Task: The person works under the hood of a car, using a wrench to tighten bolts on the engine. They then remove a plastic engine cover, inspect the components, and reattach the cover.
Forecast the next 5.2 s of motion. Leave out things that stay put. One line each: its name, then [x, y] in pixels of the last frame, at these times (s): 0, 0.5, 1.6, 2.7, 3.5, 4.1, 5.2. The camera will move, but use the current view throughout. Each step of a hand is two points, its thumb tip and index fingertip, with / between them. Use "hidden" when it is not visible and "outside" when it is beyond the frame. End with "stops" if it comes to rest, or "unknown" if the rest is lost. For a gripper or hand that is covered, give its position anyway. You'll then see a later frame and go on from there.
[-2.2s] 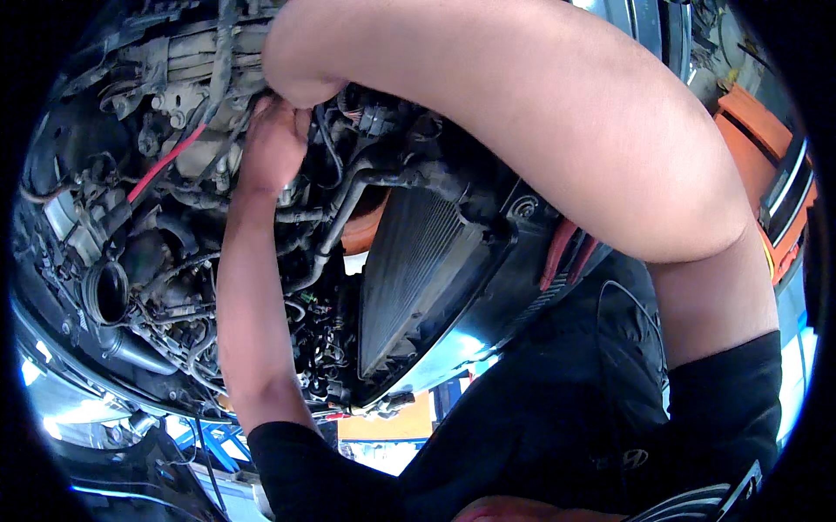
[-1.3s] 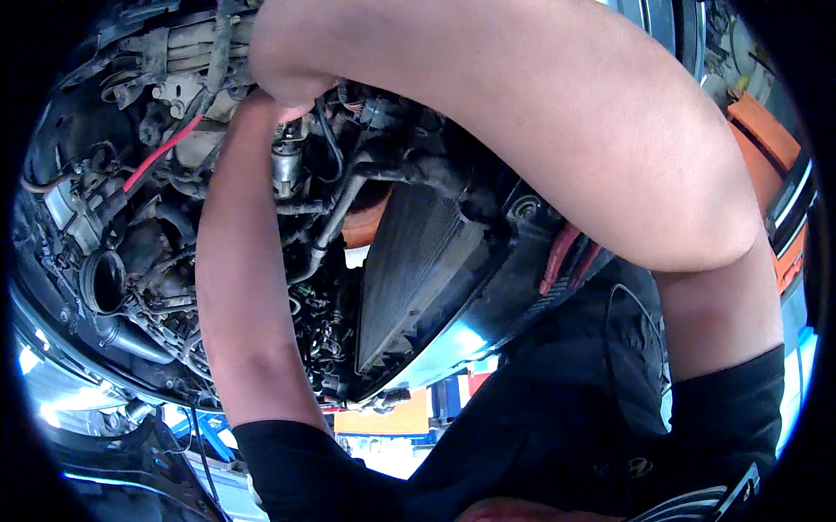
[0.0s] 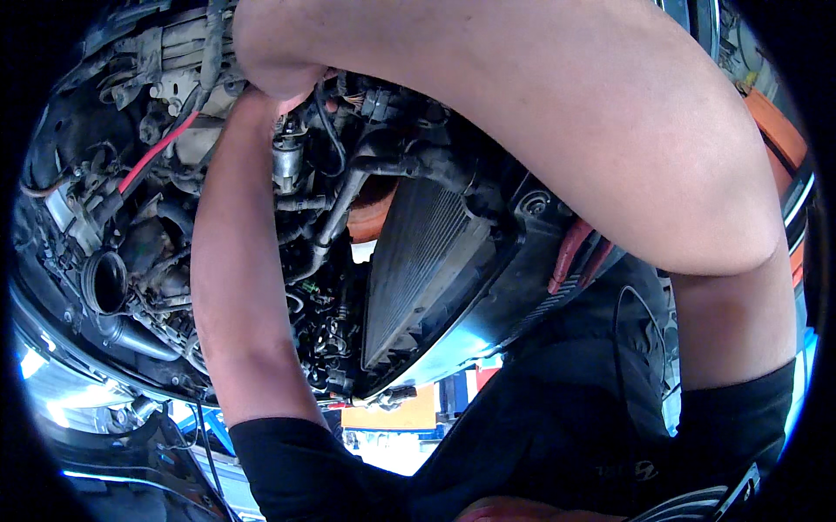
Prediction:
silver and black starter motor: [287, 157] hidden [242, 208] [302, 135] [306, 114] [305, 113] [304, 123]
left hand: [327, 67]/[321, 52] [305, 89]/[311, 81] [341, 225]/[348, 214] [330, 101]/[352, 104] [323, 95]/[314, 69] [326, 97]/[317, 71] [320, 102]/[313, 77]
right hand: [316, 72]/[336, 57] [306, 71]/[324, 57] [208, 128]/[248, 102] [323, 95]/[306, 68] [352, 69]/[339, 41] [355, 68]/[336, 46] [351, 89]/[332, 53]

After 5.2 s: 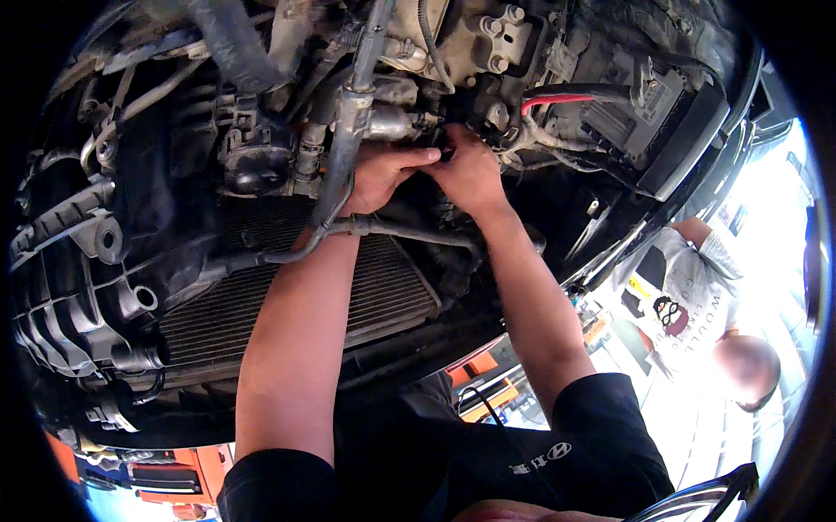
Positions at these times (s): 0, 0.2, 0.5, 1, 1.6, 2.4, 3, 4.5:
silver and black starter motor: [395, 124] [395, 122] [397, 124] [394, 124] [385, 123] [396, 125] [389, 125] [375, 121]
left hand: [431, 152]/[432, 127] [434, 159]/[432, 133] [442, 154]/[438, 141] [427, 152]/[424, 142] [433, 148]/[430, 124] [439, 155]/[438, 137] [427, 156]/[428, 138] [210, 409]/[199, 379]
right hand: [421, 160]/[444, 136] [426, 164]/[444, 132] [428, 167]/[444, 134] [421, 168]/[436, 139] [422, 162]/[438, 139] [427, 161]/[431, 143] [425, 163]/[440, 148] [389, 144]/[404, 146]

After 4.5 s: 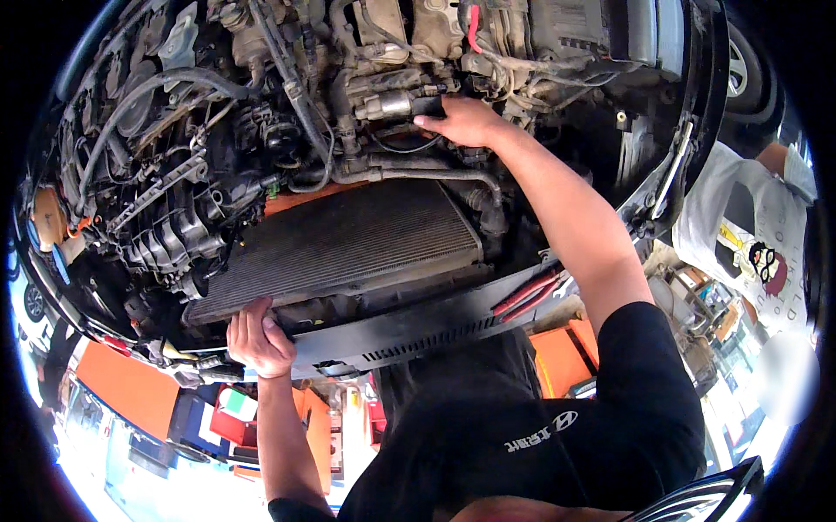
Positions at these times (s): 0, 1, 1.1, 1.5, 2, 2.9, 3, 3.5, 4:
silver and black starter motor: [402, 106] [393, 105] [394, 102] [416, 116] [413, 126] [417, 110] [417, 113] [412, 109] [413, 107]
left hand: [266, 316]/[266, 298] [272, 304]/[273, 298] [303, 278]/[296, 267] [412, 117]/[408, 102] [410, 130]/[402, 125] [438, 112]/[391, 96] [436, 113]/[387, 97] [431, 112]/[379, 85] [429, 112]/[387, 84]
right hand: [420, 121]/[443, 122] [421, 117]/[441, 121] [423, 117]/[442, 118] [432, 132]/[441, 130] [435, 136]/[445, 129] [451, 122]/[450, 114] [449, 122]/[450, 116] [429, 125]/[439, 123] [428, 121]/[431, 123]

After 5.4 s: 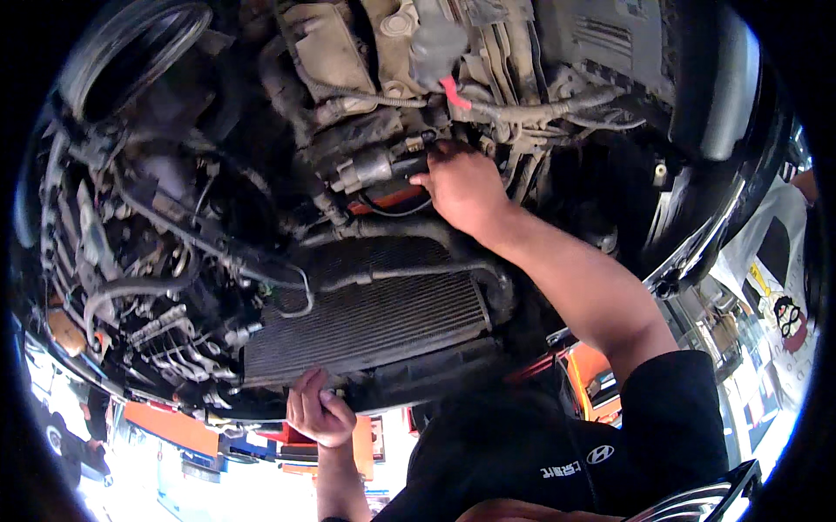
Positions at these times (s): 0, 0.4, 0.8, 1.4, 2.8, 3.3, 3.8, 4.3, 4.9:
silver and black starter motor: [381, 166] [375, 144] [370, 196] [370, 196] [370, 196] [370, 196] [370, 196] [370, 196] hidden
L-shaped metal socket wrench: hidden hidden hidden hidden hidden hidden [353, 449] [393, 453] [309, 428]
left hand: [322, 390]/[321, 374] [314, 380]/[316, 371] [306, 372]/[311, 370] [317, 413]/[313, 414] [306, 379]/[302, 380] [305, 382]/[301, 382] [292, 393]/[283, 383] [350, 444]/[352, 430] [266, 407]/[261, 389]
right hand: [420, 183]/[438, 171] [412, 161]/[441, 151] [403, 257]/[419, 233] [393, 352]/[400, 329] unknown

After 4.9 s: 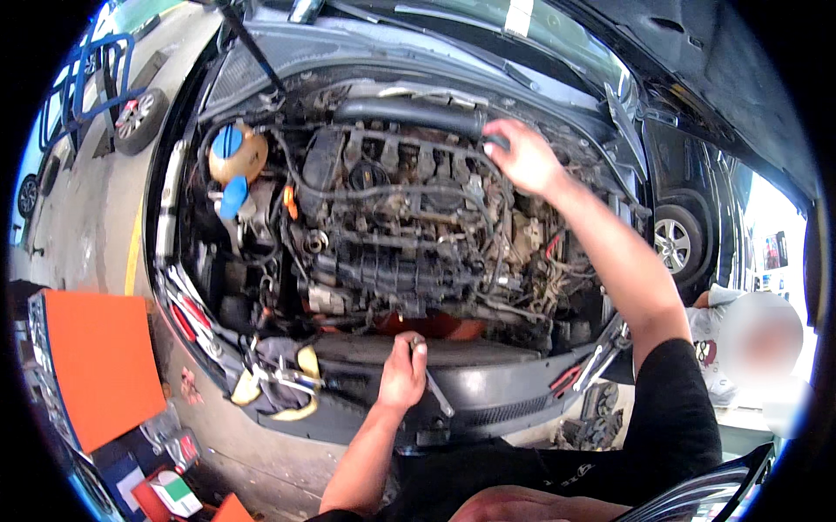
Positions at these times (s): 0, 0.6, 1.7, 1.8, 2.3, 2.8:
L-shaped metal socket wrench: [434, 388] [445, 378] [450, 375] stops
left hand: [423, 346]/[416, 339] [451, 376]/[442, 367] [453, 376]/[444, 362] stops
right hand: [490, 149]/[491, 131] [361, 55]/[375, 40] [387, 51]/[393, 49] [392, 53]/[399, 53] [419, 57]/[415, 49] [423, 61]/[431, 45]

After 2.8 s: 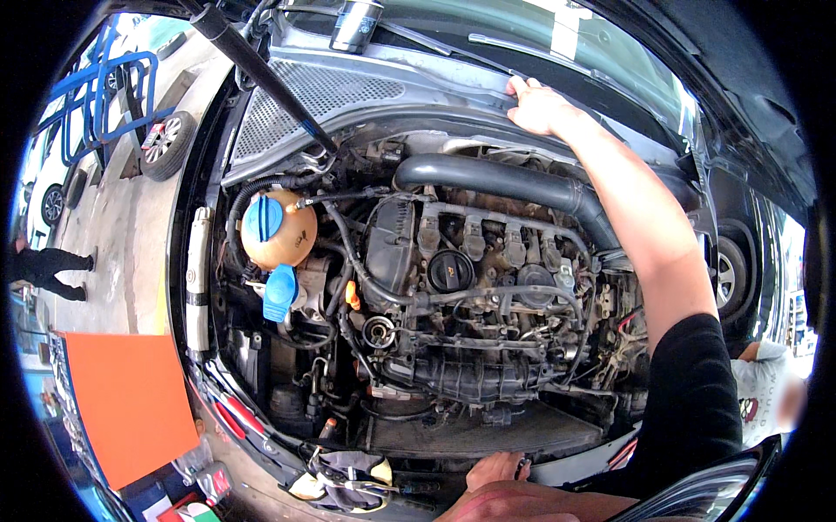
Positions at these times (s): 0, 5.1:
right hand: [509, 110]/[513, 87] [474, 85]/[468, 76]

